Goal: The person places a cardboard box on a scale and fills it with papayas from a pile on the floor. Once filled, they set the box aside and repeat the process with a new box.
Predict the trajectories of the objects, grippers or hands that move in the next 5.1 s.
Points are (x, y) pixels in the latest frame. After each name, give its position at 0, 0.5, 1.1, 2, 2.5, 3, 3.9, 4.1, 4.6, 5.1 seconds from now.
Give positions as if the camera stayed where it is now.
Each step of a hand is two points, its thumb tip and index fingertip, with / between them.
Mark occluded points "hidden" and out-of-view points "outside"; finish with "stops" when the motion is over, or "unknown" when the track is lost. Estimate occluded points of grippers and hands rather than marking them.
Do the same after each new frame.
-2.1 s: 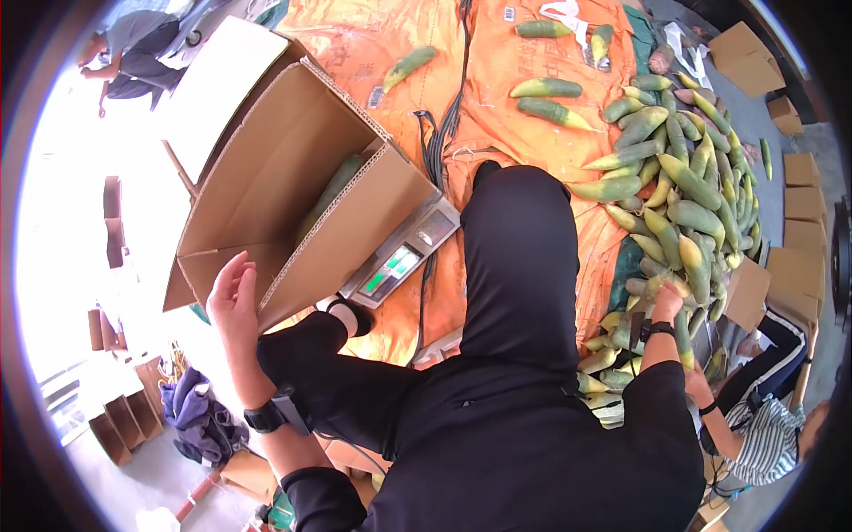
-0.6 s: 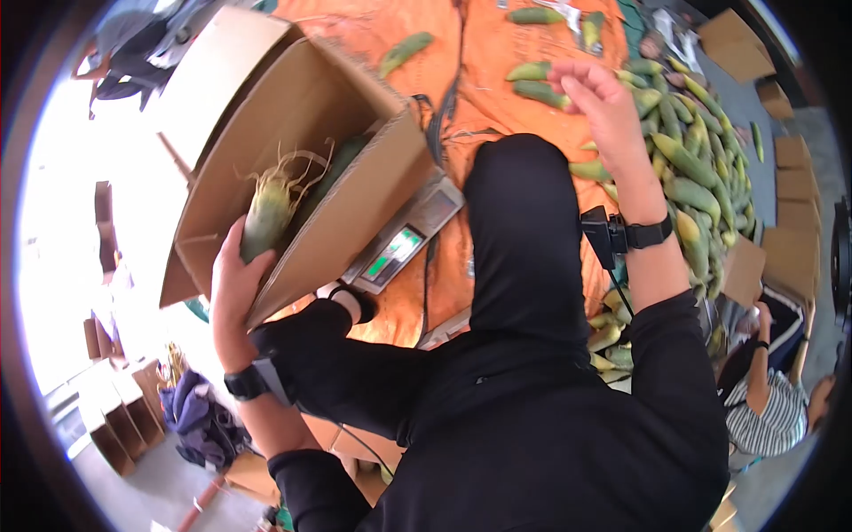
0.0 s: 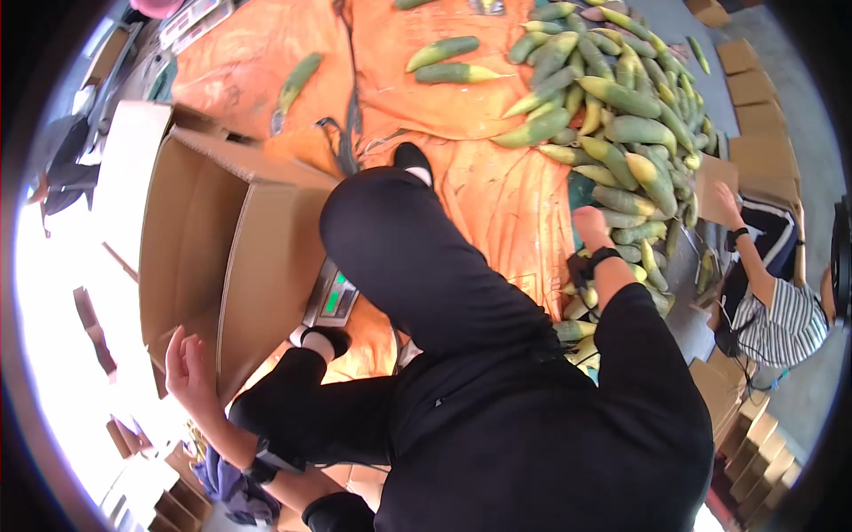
green papaya with yellow tip: hidden hidden hidden outside (213, 186) (262, 208) stops
left hand: (188, 342)/(180, 328) (195, 366)/(187, 355) (193, 361)/(190, 350) (183, 387)/(175, 371) (196, 450)/(195, 439) unknown
right hand: (574, 212)/(572, 214) (611, 200)/(610, 184) (613, 207)/(611, 194) outside (185, 273)/(149, 254) (181, 248)/(163, 238) (173, 219)/(168, 207) (175, 211)/(169, 201) (170, 216)/(164, 206) (165, 205)/(162, 197)

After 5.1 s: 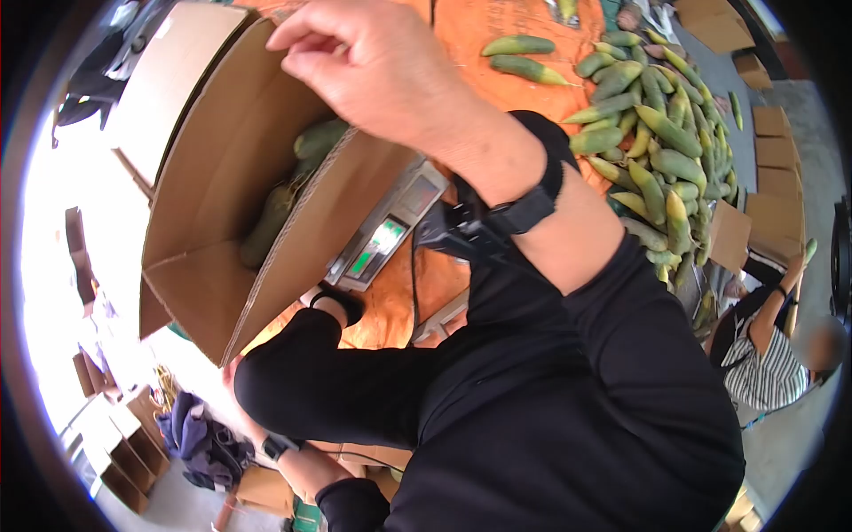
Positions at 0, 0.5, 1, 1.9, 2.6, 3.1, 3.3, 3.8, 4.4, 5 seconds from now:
long yellow-green papaya: hidden hidden (599, 137) (593, 141) (583, 148) (576, 138) (561, 125) outside (235, 219) (257, 194)
right hand: (295, 56)/(290, 47) outside (578, 155)/(580, 152) (555, 169)/(550, 161) (565, 173)/(578, 180) (564, 163)/(554, 170) (577, 158)/(570, 160) (535, 17)/(503, 2) (340, 43)/(314, 53) (559, 205)/(559, 201)

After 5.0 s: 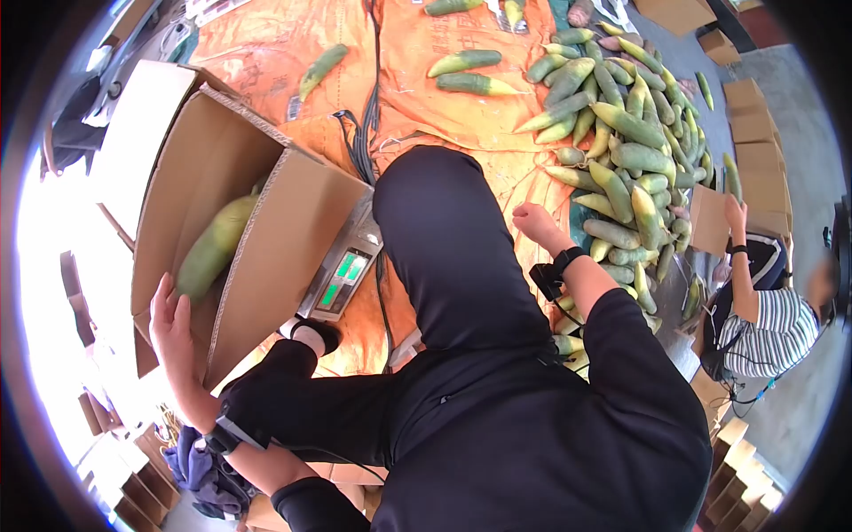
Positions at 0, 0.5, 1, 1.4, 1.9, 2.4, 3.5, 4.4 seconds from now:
curved green and yellow papaya: (611, 190) (611, 190) (611, 190) (597, 181) (539, 109) (195, 250) (235, 263) (235, 263)
left hand: (179, 296)/(165, 270) (155, 331)/(147, 320) (155, 332)/(150, 322) (153, 327)/(148, 317) (158, 303)/(148, 287) (195, 309)/(129, 270) (140, 338)/(129, 328) (138, 331)/(132, 319)
right hand: (514, 218)/(515, 214) (606, 234)/(609, 220) (619, 200)/(608, 216) (594, 181)/(587, 196) (565, 123)/(554, 132) (167, 279)/(200, 247) (252, 94)/(253, 89) (465, 193)/(462, 192)

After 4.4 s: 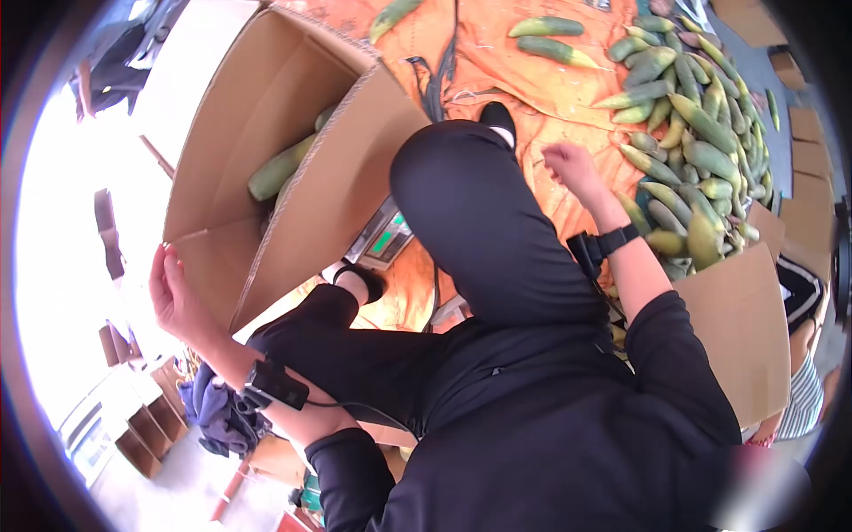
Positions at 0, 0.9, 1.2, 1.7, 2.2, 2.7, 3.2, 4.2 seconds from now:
tapered green papaya: hidden (615, 212) (615, 211) (614, 213) (623, 185) outside (325, 118) (325, 118)
left hand: (167, 261)/(162, 249) (167, 262)/(163, 250) (165, 263)/(161, 252) (169, 262)/(165, 252) (171, 261)/(164, 249) (164, 276)/(158, 264) (159, 290)/(155, 280) (160, 286)/(152, 279)
right hand: (545, 156)/(542, 155) (584, 235)/(582, 230) (619, 238)/(626, 246) (629, 235)/(640, 245) (626, 186)/(613, 187) (342, 3)/outside (255, 81)/(241, 68) outside

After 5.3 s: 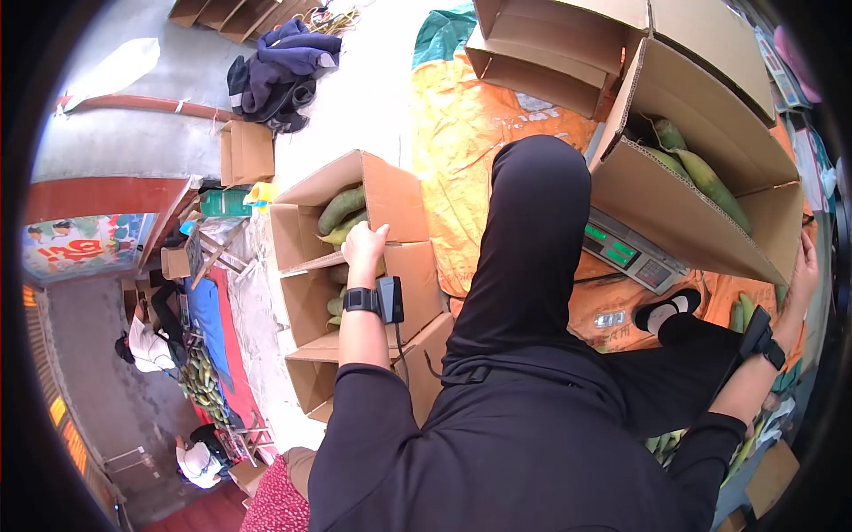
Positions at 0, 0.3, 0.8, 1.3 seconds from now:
left hand: (387, 227)/(371, 230) (383, 228)/(371, 231) (382, 227)/(371, 230) (390, 187)/(372, 160)

